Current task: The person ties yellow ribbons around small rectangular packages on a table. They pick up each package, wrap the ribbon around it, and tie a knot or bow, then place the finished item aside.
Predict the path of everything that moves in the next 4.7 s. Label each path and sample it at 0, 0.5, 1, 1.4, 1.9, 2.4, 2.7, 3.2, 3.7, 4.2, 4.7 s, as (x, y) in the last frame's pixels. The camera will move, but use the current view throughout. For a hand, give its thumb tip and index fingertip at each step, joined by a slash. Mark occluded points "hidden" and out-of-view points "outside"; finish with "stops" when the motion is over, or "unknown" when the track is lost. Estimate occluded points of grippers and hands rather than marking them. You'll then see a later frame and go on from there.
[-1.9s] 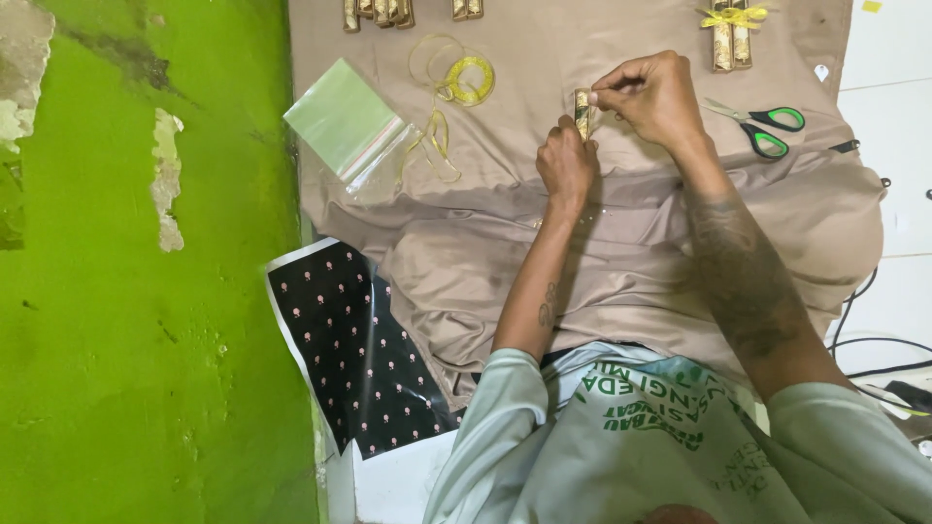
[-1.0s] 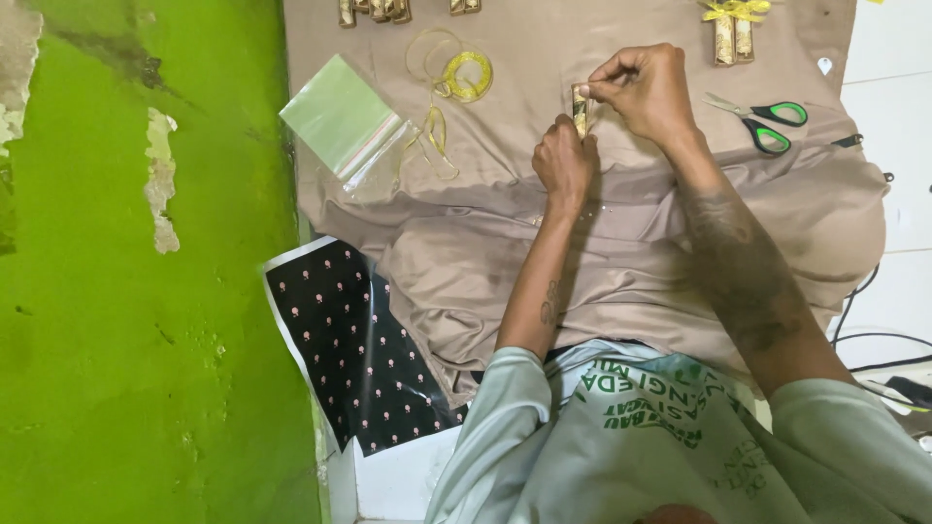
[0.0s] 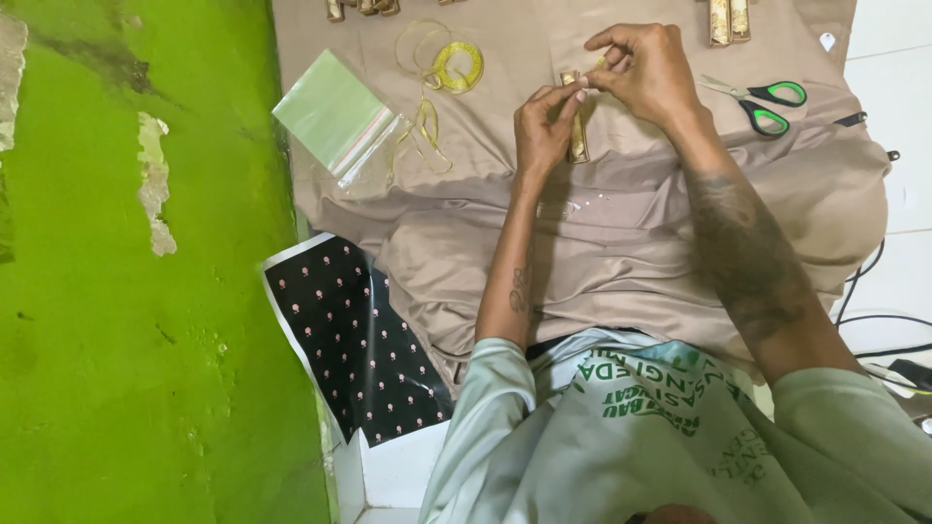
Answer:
cut length of yellow ribbon: (599, 65) (572, 83) (580, 87) (579, 90) hidden hidden hidden (589, 107) (587, 117) (588, 113) (592, 108)
left hand: (581, 95)/(583, 80) (577, 88)/(571, 78) (598, 103)/(593, 110) (593, 97)/(595, 107) (587, 114)/(598, 107) (578, 118)/(595, 108) (580, 118)/(597, 108) (576, 122)/(592, 111) (538, 134)/(544, 126) (571, 115)/(583, 102) (578, 118)/(591, 110)
right hand: (580, 74)/(585, 50) (575, 74)/(590, 24) (572, 75)/(582, 38) (597, 85)/(599, 88) (603, 87)/(582, 82) (596, 106)/(590, 120) (598, 113)/(593, 123) (608, 108)/(614, 107) (652, 100)/(652, 101) (582, 145)/(582, 131) (602, 135)/(601, 127)

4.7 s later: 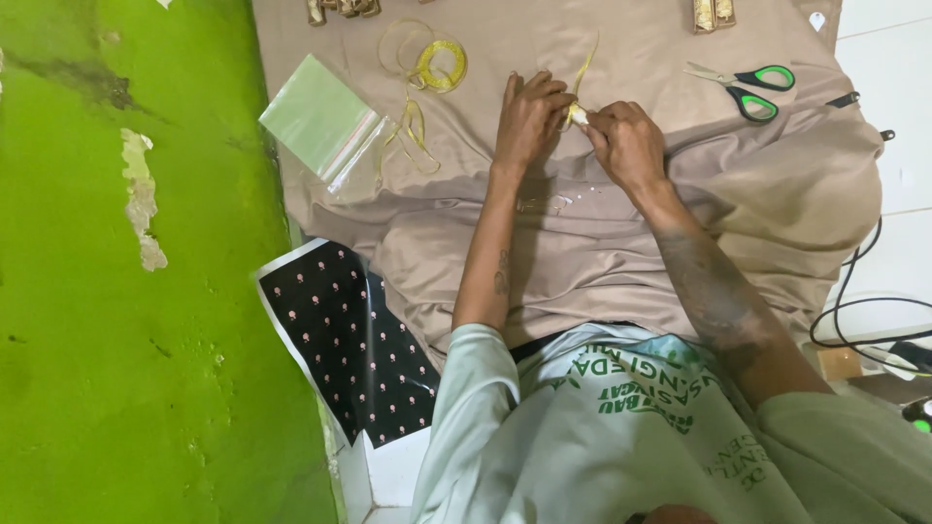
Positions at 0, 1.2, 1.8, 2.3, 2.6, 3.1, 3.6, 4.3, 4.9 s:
small gold rectangular package: (577, 114) (570, 109) (560, 108) (559, 108) (561, 105) (567, 105) (565, 106) (561, 114) (559, 114)
left hand: (562, 112)/(574, 103) (571, 121)/(561, 117) (541, 118)/(538, 121) (550, 113)/(551, 117) (546, 98)/(549, 102) (547, 101)/(548, 99) (544, 105)/(545, 110) (552, 107)/(552, 119) (551, 106)/(550, 119)
right hand: (587, 128)/(585, 120) (577, 93)/(570, 97) (582, 98)/(575, 103) (575, 98)/(574, 104) (574, 95)/(573, 100) (580, 88)/(581, 97) (584, 89)/(583, 99) (576, 96)/(574, 103) (581, 108)/(579, 108)

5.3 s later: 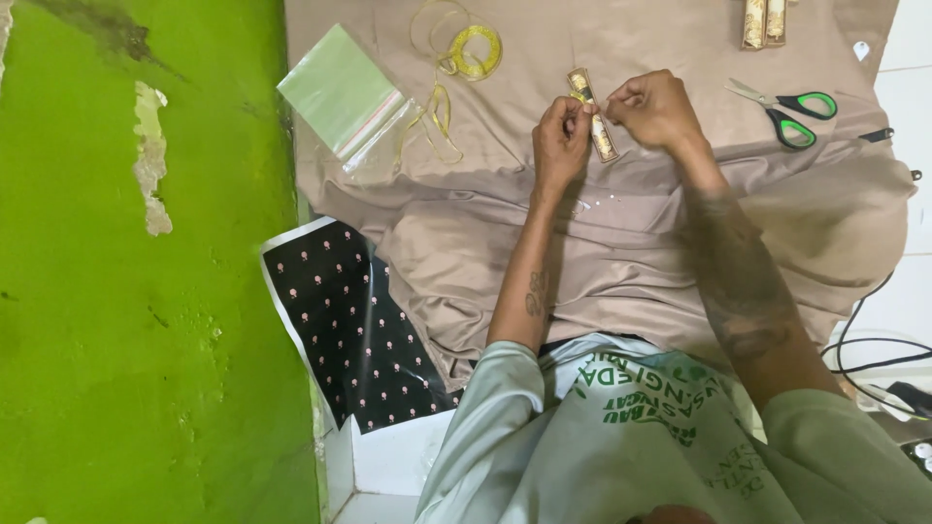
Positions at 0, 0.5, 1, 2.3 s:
left hand: (586, 106)/(580, 122) (574, 111)/(575, 101) (571, 125)/(579, 128) (591, 109)/(592, 108)

